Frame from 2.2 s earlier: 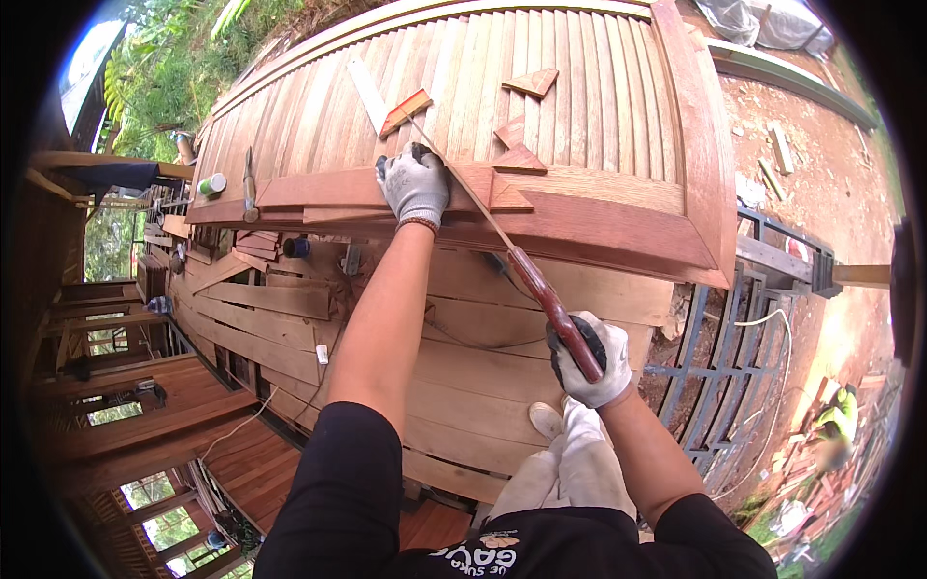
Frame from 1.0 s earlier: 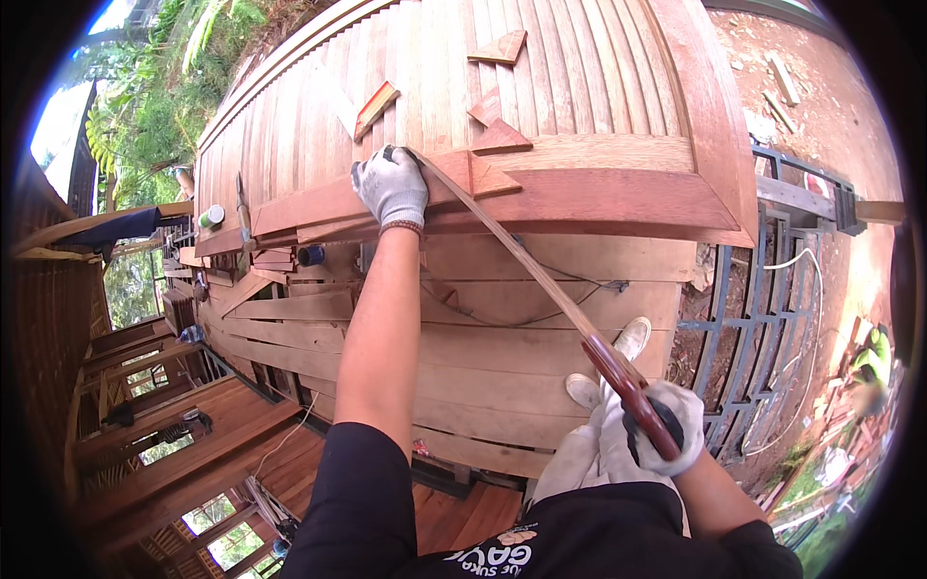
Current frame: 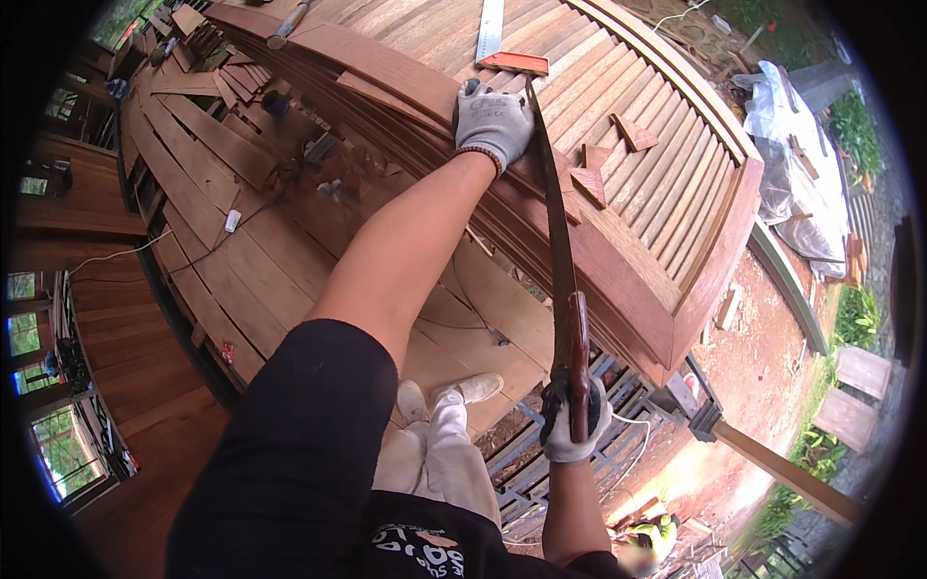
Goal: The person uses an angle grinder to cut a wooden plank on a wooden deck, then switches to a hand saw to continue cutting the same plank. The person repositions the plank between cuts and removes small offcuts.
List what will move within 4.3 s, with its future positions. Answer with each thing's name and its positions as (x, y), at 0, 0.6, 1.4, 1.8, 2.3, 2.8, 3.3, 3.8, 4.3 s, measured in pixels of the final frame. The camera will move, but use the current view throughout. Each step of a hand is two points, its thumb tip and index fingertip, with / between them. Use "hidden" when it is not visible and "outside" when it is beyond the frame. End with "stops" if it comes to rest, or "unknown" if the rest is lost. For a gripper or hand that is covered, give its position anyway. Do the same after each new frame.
hand saw with red-brown handle: (563, 268) (562, 221) (566, 212) (560, 250) (565, 225) (565, 211) (561, 206) (562, 216) (564, 254)
right hand: (557, 395)/(560, 379) (569, 339)/(569, 330) (568, 339)/(571, 327) (569, 359)/(565, 345) (572, 337)/(569, 328) (567, 329)/(567, 320) (568, 321)/(566, 314) (572, 332)/(569, 325) (568, 372)/(566, 361)

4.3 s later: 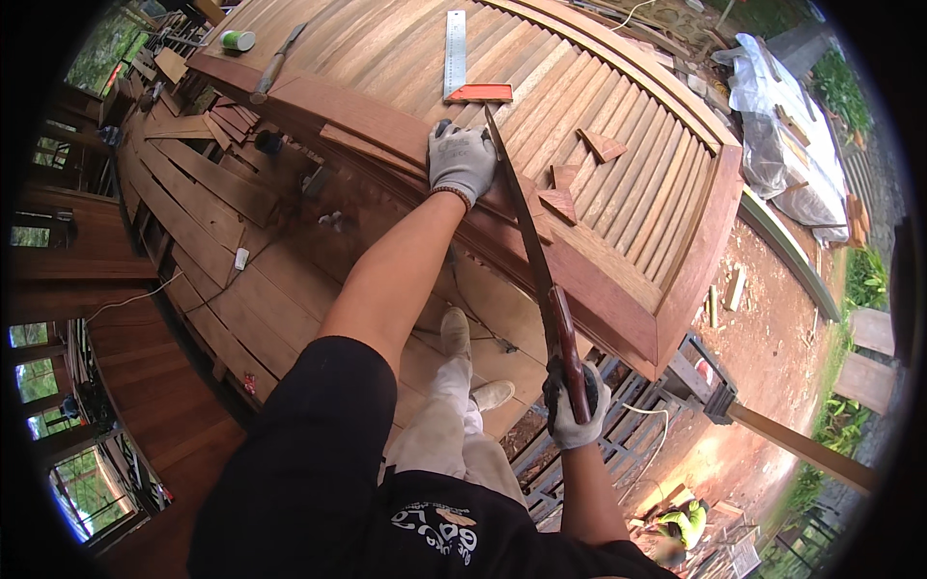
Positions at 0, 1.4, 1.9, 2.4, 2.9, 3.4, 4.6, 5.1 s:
hand saw with red-brown handle: (545, 275) (553, 313) (560, 329) (563, 293) (554, 282) (546, 261) (559, 318) (556, 302)
right hand: (555, 380)/(554, 371) (559, 422)/(562, 408) (570, 428)/(572, 411) (577, 394)/(580, 380) (573, 377)/(572, 366) (560, 362)/(560, 354) (568, 425)/(572, 405) (570, 407)/(571, 392)

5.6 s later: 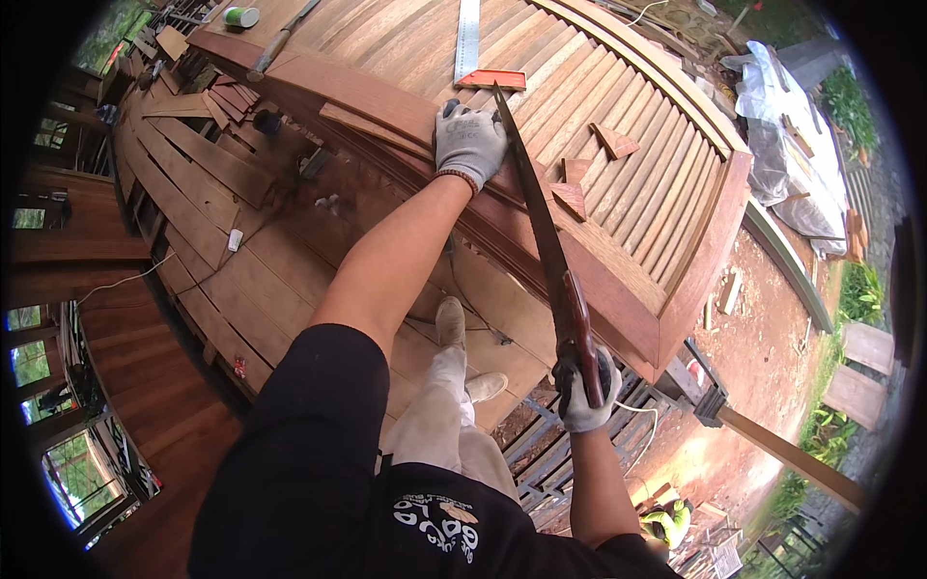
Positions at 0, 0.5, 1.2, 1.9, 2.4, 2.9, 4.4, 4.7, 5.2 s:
hand saw with red-brown handle: (555, 258) (553, 230) (564, 316) (535, 277) (544, 231) (538, 255) (544, 320) (538, 305) (527, 326)
left hand: (498, 118)/(492, 122) (498, 119)/(491, 121) (490, 116)/(483, 119) (488, 142)/(481, 132) (495, 141)/(489, 131) (490, 139)/(485, 128) (481, 141)/(474, 132) (474, 133)/(467, 130) (466, 134)/(461, 131)
right hand: (568, 360)/(569, 344) (567, 345)/(563, 335) (567, 417)/(569, 397) (539, 382)/(539, 370) (544, 339)/(543, 332) (545, 368)/(546, 356) (548, 417)/(548, 402) (542, 408)/(546, 395) (537, 429)/(541, 411)

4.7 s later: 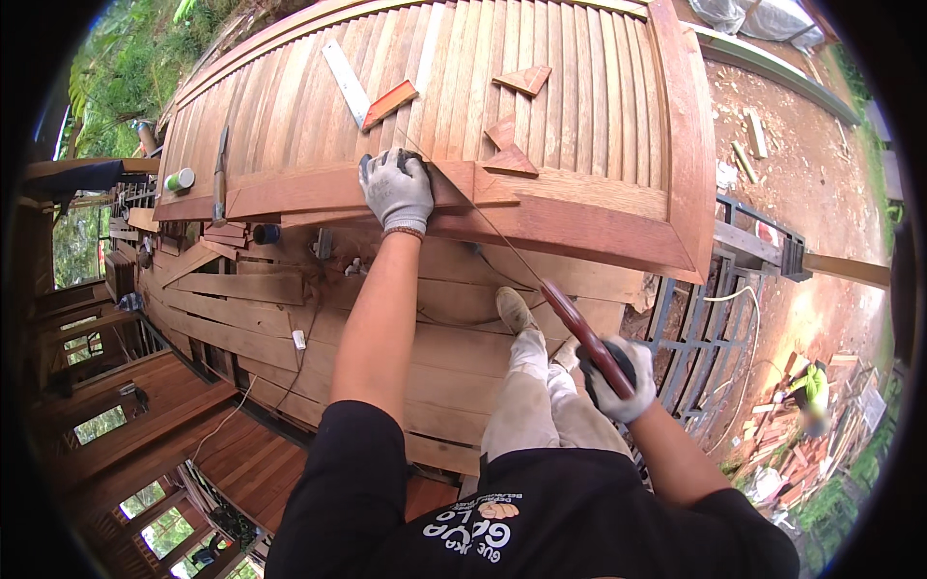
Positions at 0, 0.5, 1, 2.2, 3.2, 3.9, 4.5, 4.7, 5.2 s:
hand saw with red-brown handle: (536, 278) (538, 302) (540, 298) (535, 284) (500, 203) (563, 268) (503, 210) (512, 240) (543, 280)
left hand: (407, 158)/(402, 157) (402, 163)/(398, 162) (399, 164)/(397, 165) (394, 161)/(392, 162) (411, 145)/(405, 142) (413, 145)/(408, 141) (415, 147)/(410, 143) (432, 165)/(425, 158) (421, 164)/(414, 154)
right hand: (584, 371)/(583, 357) (589, 391)/(585, 374) (585, 388)/(585, 366) (583, 380)/(583, 352) (555, 279)/(554, 269) (614, 354)/(609, 332) (562, 293)/(561, 285) (563, 326)/(560, 320) (592, 385)/(593, 364)

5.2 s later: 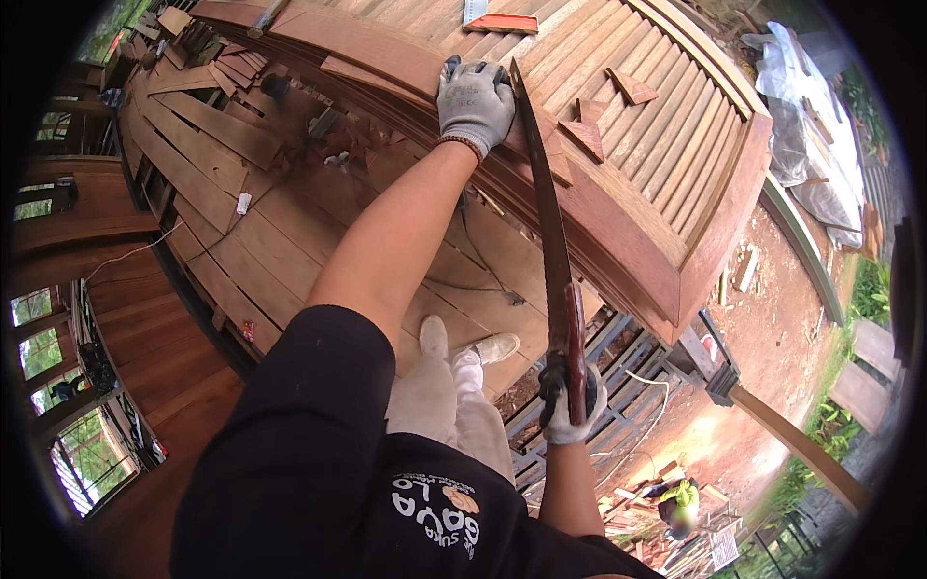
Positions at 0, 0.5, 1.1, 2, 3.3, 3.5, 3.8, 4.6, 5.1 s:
hand saw with red-brown handle: (555, 253) (562, 258) (561, 191) (557, 202) (664, 324) (663, 342) (642, 348) (670, 263) (632, 301)
long reddish wooden plank: (413, 67) (419, 65) (421, 66) (417, 64) (397, 61) (426, 71) (425, 77) (394, 74) (387, 75)
small triangular wood offcut: hidden hidden hidden hidden (560, 109) (560, 109) (557, 125) (556, 36) (556, 36)
left hand: (502, 86)/(497, 76) (512, 87)/(507, 77) (516, 89)/(513, 76) (506, 81)/(502, 70) (509, 91)/(499, 90) (535, 109)/(524, 104) (548, 115)/(532, 112) (388, 35)/(321, 52) (359, 28)/(297, 52)
right hand: (554, 378)/(557, 359) (555, 383)/(567, 357) (563, 292)/(566, 283) (558, 312)/(564, 301) (627, 444)/(632, 427) (617, 450)/(632, 436) (593, 406)/(599, 401) (633, 395)/(657, 386) (576, 409)/(598, 400)

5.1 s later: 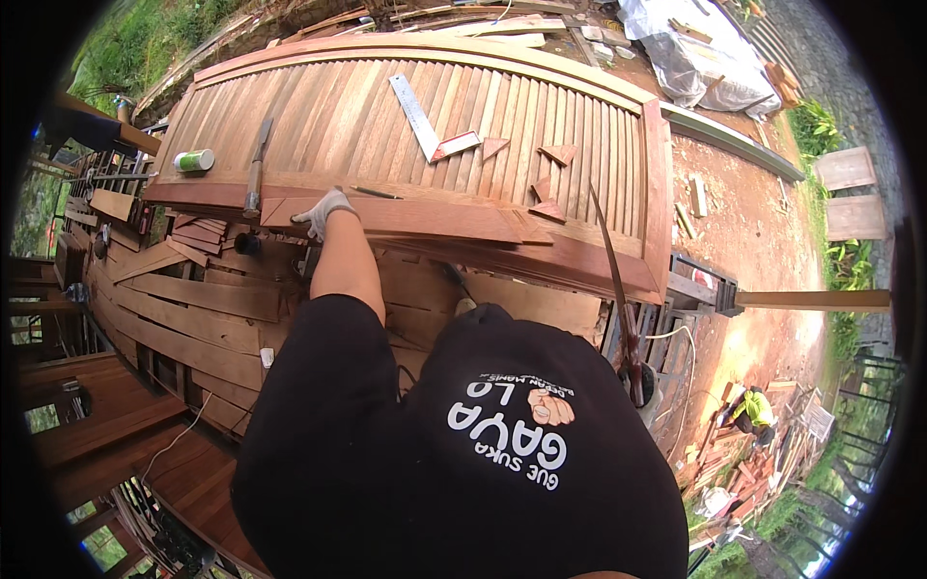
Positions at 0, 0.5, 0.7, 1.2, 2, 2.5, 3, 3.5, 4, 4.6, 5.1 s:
hand saw with red-brown handle: (621, 297) (630, 303) (638, 283) (641, 301) (646, 265) (634, 293) (600, 284) (572, 286) (528, 296) (514, 308) (523, 292)
long reddish wooden plank: (374, 216) (320, 211) (361, 140) (392, 212) (400, 218) (405, 221) (439, 239) (442, 235) (442, 237) stops
left hand: (336, 185)/(292, 222) (255, 132)/(234, 140) (392, 125)/(352, 81) (508, 254)/(518, 212) unknown
right hand: (623, 375)/(633, 363) (634, 380)/(643, 368) (640, 371)/(646, 357) (639, 383)/(653, 369) (651, 347)/(669, 333) (634, 372)/(645, 356) (599, 370)/(609, 351) (555, 372)/(564, 357) (492, 371)/(501, 361) (474, 382)/(481, 380) (484, 360)/(491, 358)

